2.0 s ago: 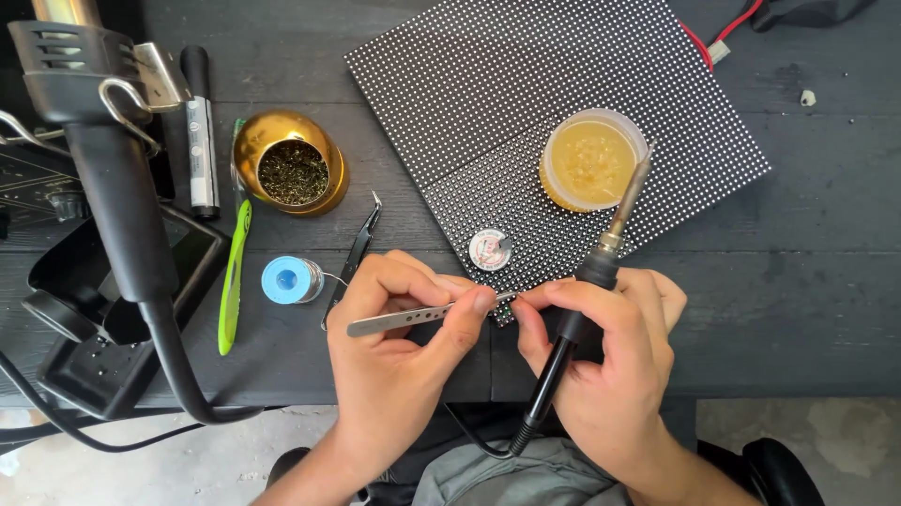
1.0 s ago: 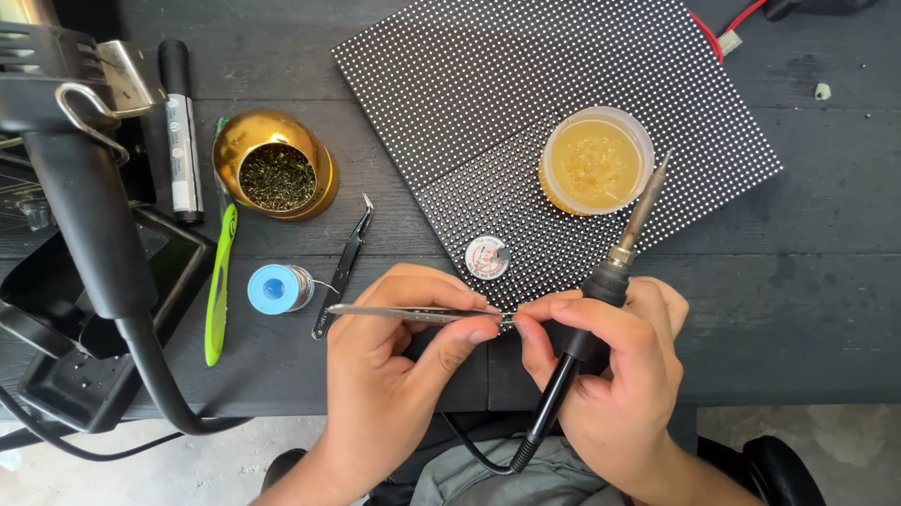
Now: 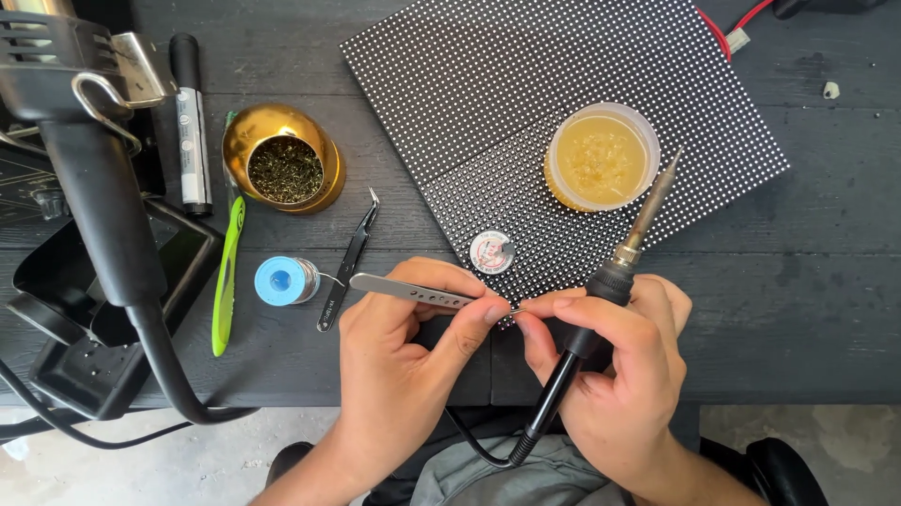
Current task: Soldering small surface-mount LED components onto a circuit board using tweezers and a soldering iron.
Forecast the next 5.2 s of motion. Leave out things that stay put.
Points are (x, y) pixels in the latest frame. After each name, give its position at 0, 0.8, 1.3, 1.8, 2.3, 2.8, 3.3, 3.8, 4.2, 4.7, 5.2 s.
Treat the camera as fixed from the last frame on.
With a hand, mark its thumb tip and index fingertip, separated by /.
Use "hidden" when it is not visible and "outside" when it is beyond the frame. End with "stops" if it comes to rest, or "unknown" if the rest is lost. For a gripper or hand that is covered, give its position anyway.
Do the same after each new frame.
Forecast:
silver straight tweezers: (427, 295) (416, 299) (417, 299) (424, 302) (427, 302) (414, 299) (408, 290) (419, 286) (418, 286) (419, 291) (422, 297)
black-handled soldering iron: (600, 305) (601, 301) (595, 302) (599, 300) (601, 299) (603, 299) (657, 346) (648, 375) (617, 367) (604, 359) (607, 360)
left hand: (496, 300)/(482, 294) (488, 299)/(469, 298) (491, 298)/(472, 298) (495, 303)/(480, 297) (499, 303)/(481, 301) (487, 297)/(468, 297) (476, 282)/(457, 284) (481, 270)/(465, 273) (479, 264)/(463, 265) (477, 268)/(466, 269) (480, 273)/(469, 274)
right hand: (526, 306)/(566, 304) (515, 313)/(566, 300) (523, 309)/(561, 306) (524, 309)/(565, 302) (525, 310)/(566, 304) (528, 315)/(565, 306) (647, 406)/(662, 347) (623, 373)/(661, 371) (611, 385)/(639, 350) (610, 381)/(623, 345) (618, 382)/(625, 351)

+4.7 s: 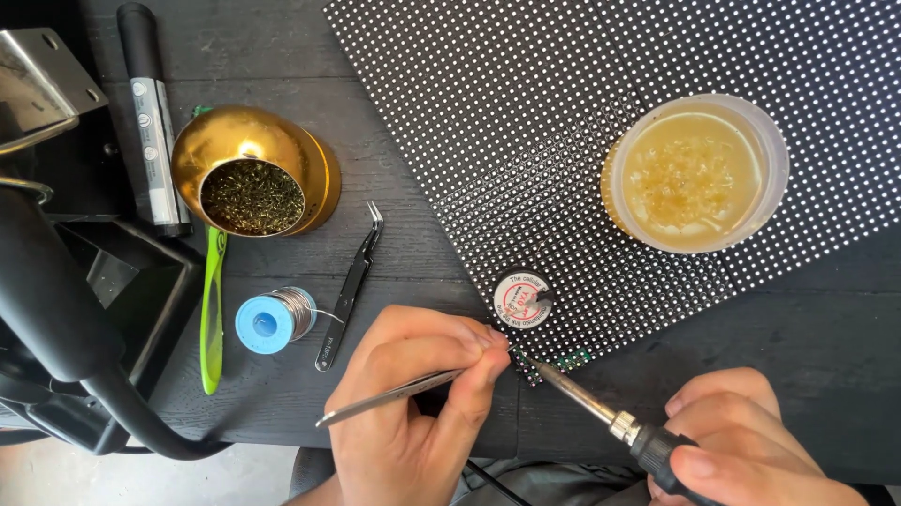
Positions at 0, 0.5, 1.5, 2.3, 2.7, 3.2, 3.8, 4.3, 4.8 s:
silver straight tweezers: (408, 389) (413, 396) (429, 409) (433, 411) (434, 410) (435, 409) (433, 405) stops
black-handled soldering iron: (662, 454) (666, 457) (668, 456) (663, 452) (663, 451) (662, 452) (678, 458) stops
left hand: (492, 351)/(475, 356) (495, 357)/(479, 362) (506, 371)/(489, 369) stops
right hand: (668, 482)/(692, 444) (679, 487)/(694, 454) (714, 492)/(686, 460) (709, 471)/(680, 459) (707, 472)/(678, 456) (708, 474)/(681, 463) (723, 490)/(698, 475) (724, 493)/(698, 476) (679, 469)/(691, 503)

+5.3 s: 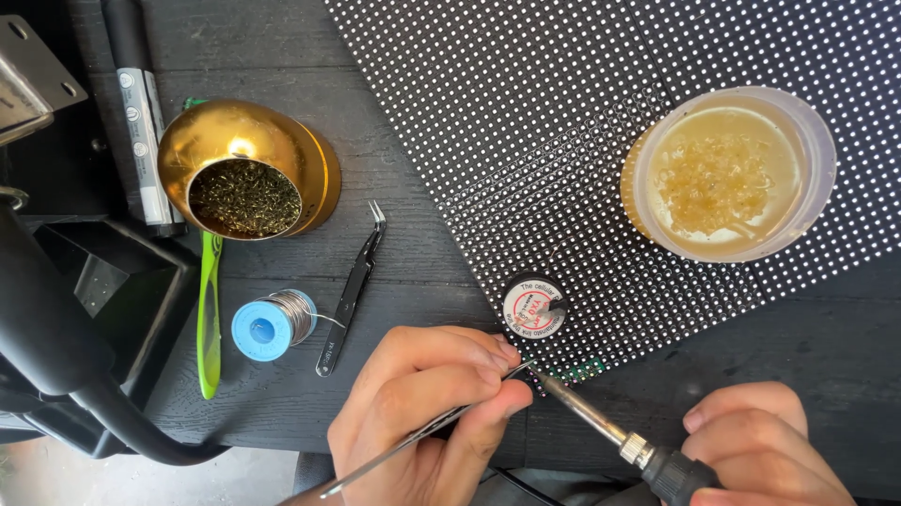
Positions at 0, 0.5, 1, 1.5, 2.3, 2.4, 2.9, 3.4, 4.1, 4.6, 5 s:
left hand: (516, 394)/(492, 386) (515, 393)/(491, 388) (510, 391)/(484, 387) (515, 395)/(488, 385) (511, 391)/(484, 386) (512, 391)/(484, 386) (508, 383)/(479, 387) (509, 377)/(482, 389) (510, 377)/(489, 389) (522, 385)/(487, 389) (515, 380)/(485, 390)
right hand: (725, 493)/outside (718, 498)/(686, 501) (720, 493)/(682, 501) (719, 493)/(677, 500) (713, 498)/(691, 483) (715, 501)/(690, 486) (720, 505)/(701, 482) (727, 479)/outside (699, 474)/outside (718, 465)/outside (710, 486)/outside

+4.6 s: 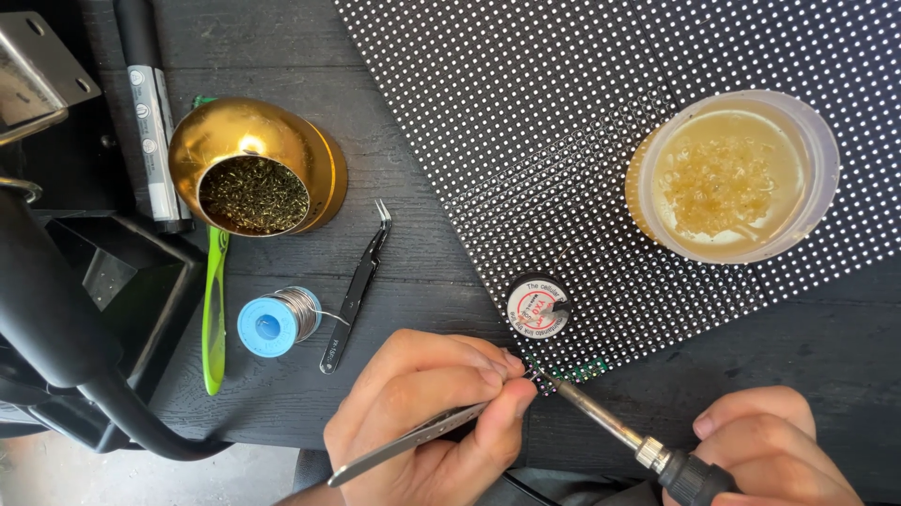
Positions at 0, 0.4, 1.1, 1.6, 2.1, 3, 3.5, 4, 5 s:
silver straight tweezers: (427, 432) (422, 428) (423, 428) (426, 428) (422, 421) (422, 420) (423, 419) (415, 420) (400, 390)
black-handled soldering iron: (693, 479) (698, 481) (696, 480) (694, 481) (691, 481) (689, 480) (689, 482) (695, 490) outside
left hand: (530, 384)/(495, 387) (523, 378)/(493, 389) (522, 371)/(497, 387) (522, 374)/(498, 390) (525, 376)/(495, 389) (524, 376)/(493, 385) (525, 377)/(495, 386) (511, 391)/(476, 388) outside
right hand: (721, 467)/outside (713, 487)/outside (725, 479)/outside (730, 471)/outside (729, 499)/(700, 503) (718, 504)/(698, 492) outside/(701, 492) outside/(703, 501) outside

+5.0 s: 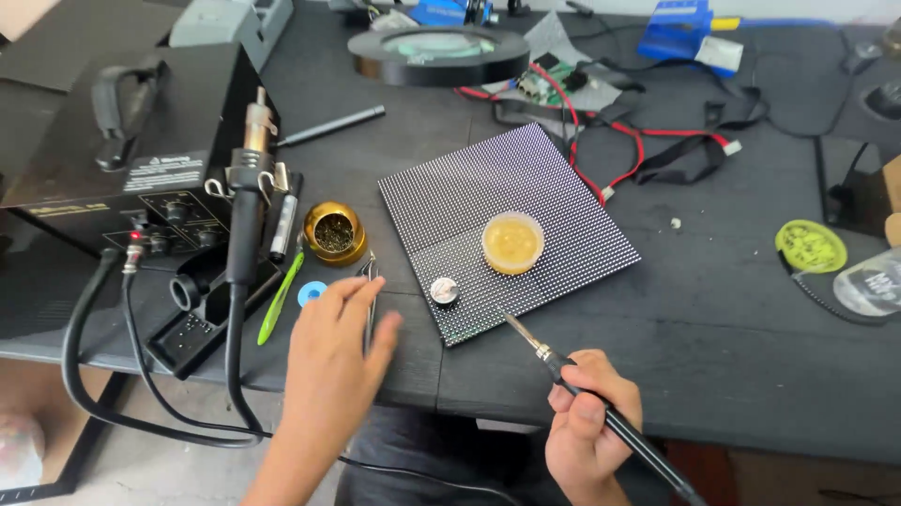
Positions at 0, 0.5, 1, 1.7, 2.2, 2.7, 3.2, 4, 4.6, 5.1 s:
black-handled soldering iron: (584, 392) (593, 404) (699, 255) (564, 98) (601, 151) (625, 169) (639, 174) (675, 356) (649, 350) (653, 352)
black round magnifying lamp: (439, 52) (450, 55) (446, 56) (474, 73) (511, 111) (543, 126) (540, 112) (551, 110) stops
left hand: (388, 314)/(379, 280) (432, 94)/(448, 48) (393, 95)/(395, 7) (444, 108)/(422, 19) (497, 160)/(456, 44) (530, 183)/(482, 53) (503, 171)/(444, 47) (377, 308)/(368, 304) (358, 290)/(350, 297) (370, 304)/(360, 303)
right hand: (588, 398)/(570, 378) (594, 405)/(574, 381) (656, 229)/(667, 187) (525, 86)/(534, 43) (576, 148)/(575, 102) (607, 178)/(600, 127) (618, 178)/(627, 119) (675, 379)/(687, 347) (642, 362)/(648, 326) (659, 377)/(664, 341)

